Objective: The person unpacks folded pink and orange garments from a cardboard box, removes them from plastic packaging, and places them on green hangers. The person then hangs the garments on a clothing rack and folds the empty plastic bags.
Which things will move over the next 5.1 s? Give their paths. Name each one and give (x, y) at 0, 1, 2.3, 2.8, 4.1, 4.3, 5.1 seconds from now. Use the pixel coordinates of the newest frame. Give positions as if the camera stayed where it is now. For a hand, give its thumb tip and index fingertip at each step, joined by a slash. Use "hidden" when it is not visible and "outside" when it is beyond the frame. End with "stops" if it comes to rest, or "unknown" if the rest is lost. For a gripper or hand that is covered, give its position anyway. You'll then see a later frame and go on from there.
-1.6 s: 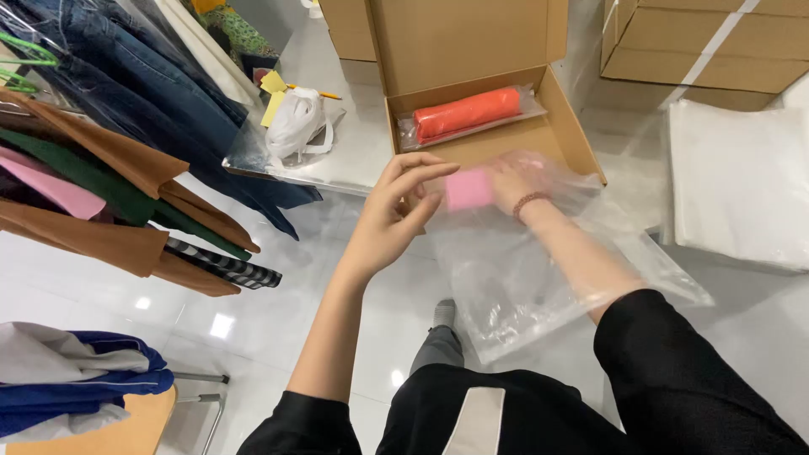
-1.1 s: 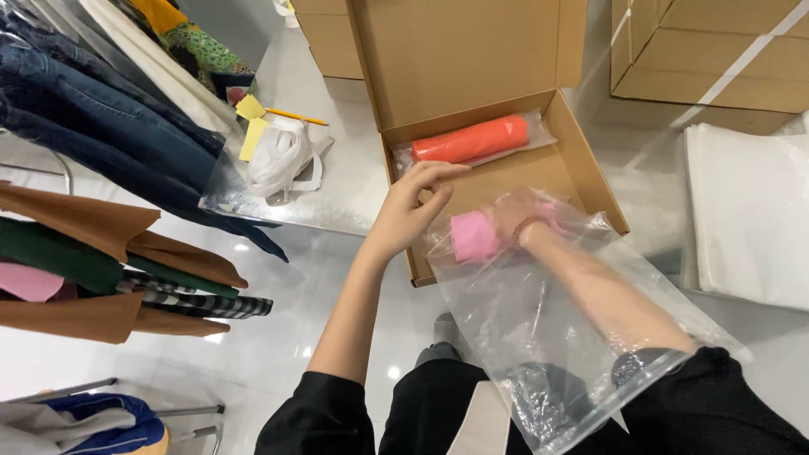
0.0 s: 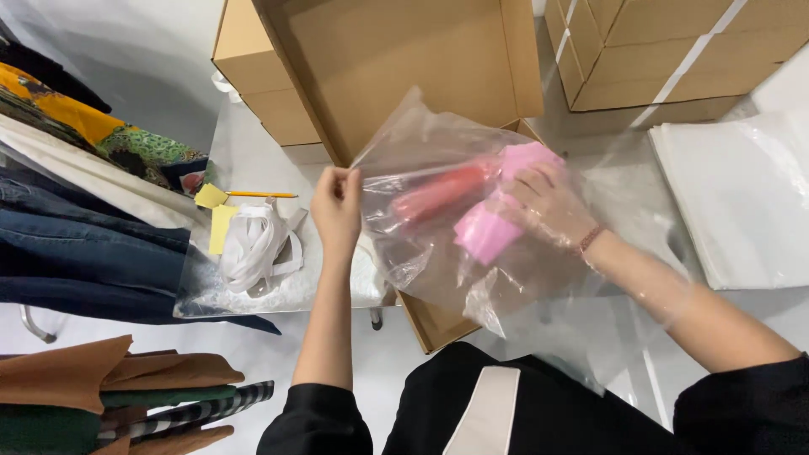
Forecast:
pink lace-trimmed top: (508, 200) (656, 336) outside outside outside (96, 444) outside
large clear plastic bag: (512, 234) (436, 214) stops
left hand: (355, 174)/(355, 177) (591, 347)/(600, 340) outside outside (66, 414)/(62, 411) (45, 429)/(49, 424) outside
right hand: (501, 215)/(507, 203) (690, 287)/(632, 288) (285, 441)/(267, 409) (230, 432)/(220, 422) (21, 442)/outside (27, 439)/outside outside

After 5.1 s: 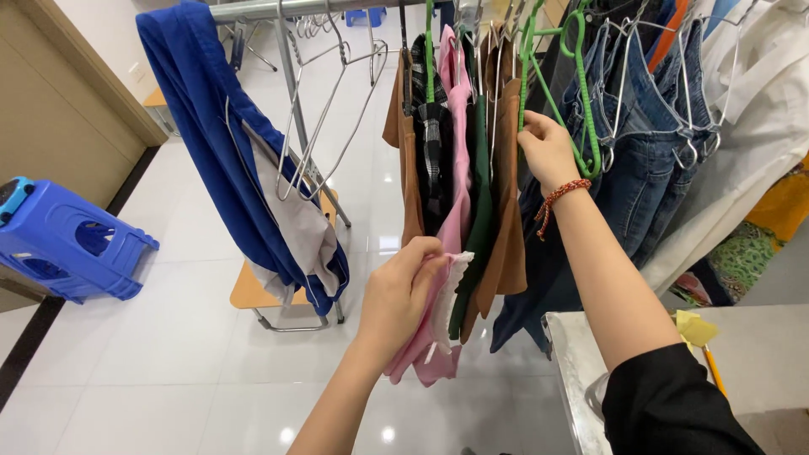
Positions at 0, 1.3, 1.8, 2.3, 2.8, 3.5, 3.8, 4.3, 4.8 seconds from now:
pink lace-trimmed top: (432, 318) (354, 379) (279, 430) (258, 435) (263, 430) outside outside (230, 439) (260, 427)
green plastic hanger: (526, 82) (505, 404) (462, 450) outside (425, 417) outside (372, 445) (381, 387) (384, 373)
left hand: (446, 261)/(444, 257) (390, 333)/(394, 327) (302, 366)/(296, 371) (286, 369)/(281, 369) (281, 371)/(278, 372) (295, 393)/(292, 396) (285, 408)/(280, 406) (208, 371)/(205, 368) (196, 368)/(199, 369)
right hand: (513, 134)/(514, 111) (523, 399)/(528, 396) (525, 445)/(517, 422) (466, 435)/(462, 393) (493, 417)/(494, 405) (494, 393)/(500, 425) (426, 378)/(429, 404) (447, 343)/(444, 355) (482, 335)/(468, 339)

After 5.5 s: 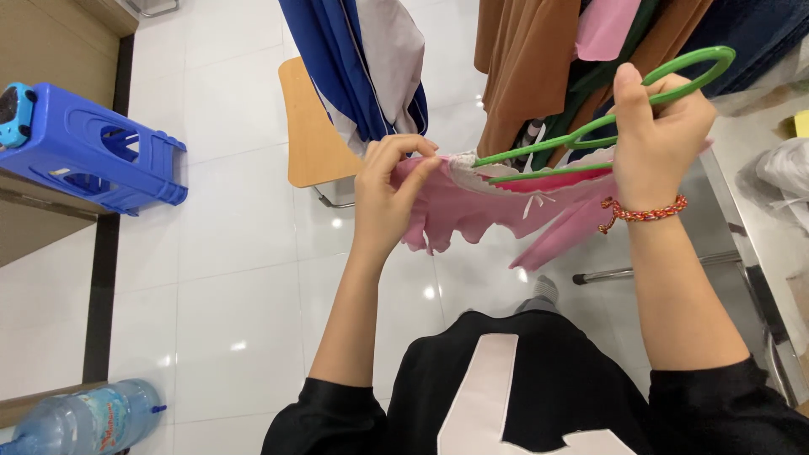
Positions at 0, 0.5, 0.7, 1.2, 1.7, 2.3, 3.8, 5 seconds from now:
pink lace-trimmed top: (506, 205) (554, 218) (531, 225) (509, 232) (516, 236) (482, 224) (556, 227) outside
green plastic hanger: (582, 149) (550, 158) (550, 156) (478, 166) (460, 162) (450, 156) (539, 94) outside
left hand: (433, 158)/(435, 160) (484, 191)/(467, 159) (467, 181)/(457, 180) (418, 183)/(409, 189) (399, 188)/(389, 196) (387, 181)/(373, 193) (489, 79)/(487, 67) (471, 32)/(496, 16)
right hand: (627, 69)/(626, 119) (542, 107)/(552, 123) (594, 126)/(593, 101) (646, 172)/(628, 185) (672, 126)/(672, 145) (653, 137)/(655, 148) (642, 204)/(618, 176) outside

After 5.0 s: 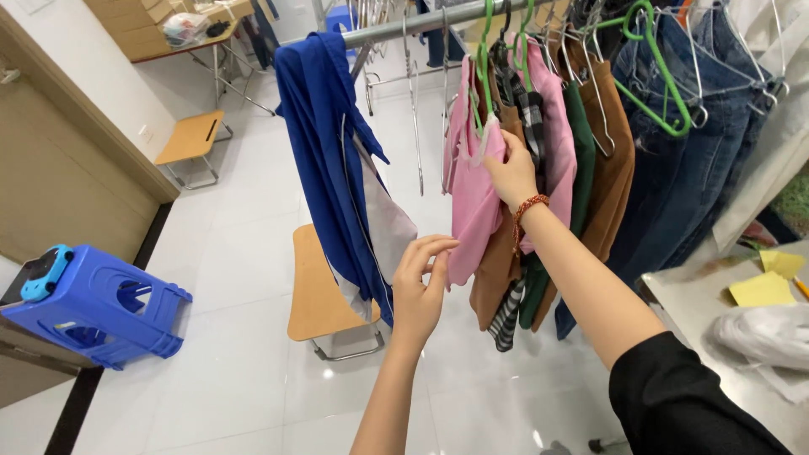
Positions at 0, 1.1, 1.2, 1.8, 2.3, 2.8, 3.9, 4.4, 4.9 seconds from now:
pink lace-trimmed top: (473, 202) (533, 318) stops
left hand: (444, 252)/(460, 244) outside outside outside outside outside outside outside outside
right hand: (488, 161)/(496, 130) outside outside outside outside outside outside outside outside

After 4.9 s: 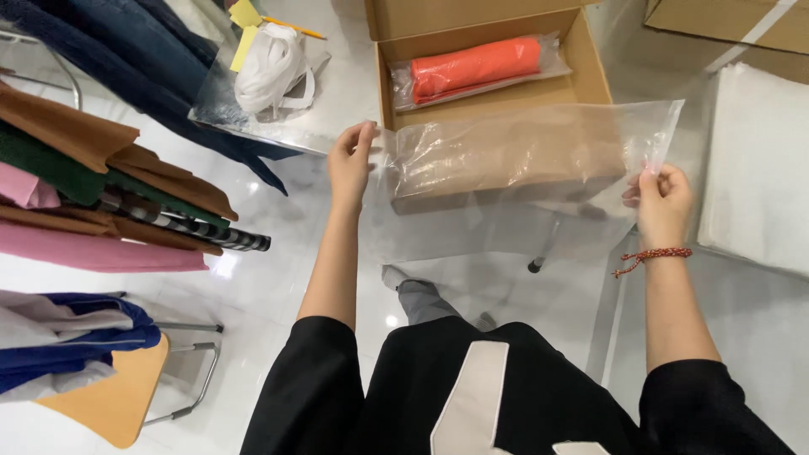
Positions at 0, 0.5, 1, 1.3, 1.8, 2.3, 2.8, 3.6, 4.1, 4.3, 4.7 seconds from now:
large clear plastic bag: (512, 183) (523, 189) (449, 171) (497, 167) (498, 161) (467, 145) (470, 169) (469, 210) (473, 211) (486, 191) (477, 188)
left hand: (369, 126)/(376, 128) (361, 98)/(373, 98) (473, 102)/(476, 98) (426, 172)/(410, 172) (389, 114)/(351, 132) (378, 161)/(377, 177) (387, 215)/(390, 218) (375, 237)/(381, 236) (381, 231)/(386, 233) (398, 220)/(401, 216) (387, 177)/(393, 174)
right hand: (648, 173)/(643, 171) (674, 169)/(656, 185) (473, 126)/(470, 140) (563, 97)/(553, 115) (617, 105)/(604, 129) (562, 67)/(559, 101) (600, 98)/(612, 83) (583, 198)/(571, 202) (575, 199)/(563, 205) (598, 155)/(583, 160) (574, 221)/(552, 219)

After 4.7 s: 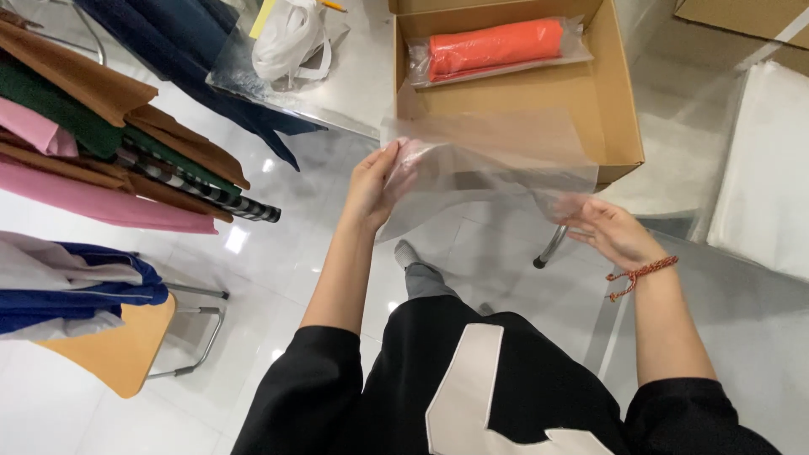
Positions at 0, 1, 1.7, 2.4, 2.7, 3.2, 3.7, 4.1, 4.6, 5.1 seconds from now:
large clear plastic bag: (487, 164) (483, 197) (498, 196) (499, 174) (501, 170) (512, 174) (525, 140) (505, 167) (508, 186) (599, 196)
left hand: (397, 145)/(404, 144) (385, 167)/(400, 172) (439, 303)/(437, 293) (402, 199)/(398, 187) (408, 187)/(405, 182) (389, 147)/(392, 153) (397, 122)/(369, 66) (389, 182)/(380, 163) (452, 211)/(454, 205) (564, 183)/(568, 172)
right hand: (582, 206)/(561, 204) (567, 263)/(560, 264) (587, 268)/(587, 267) (596, 197)/(606, 186) (617, 170)/(611, 174) (662, 149)/(655, 149) (650, 129)/(690, 61) (591, 144)/(629, 108) (608, 176)/(604, 173) (658, 238)/(661, 225)

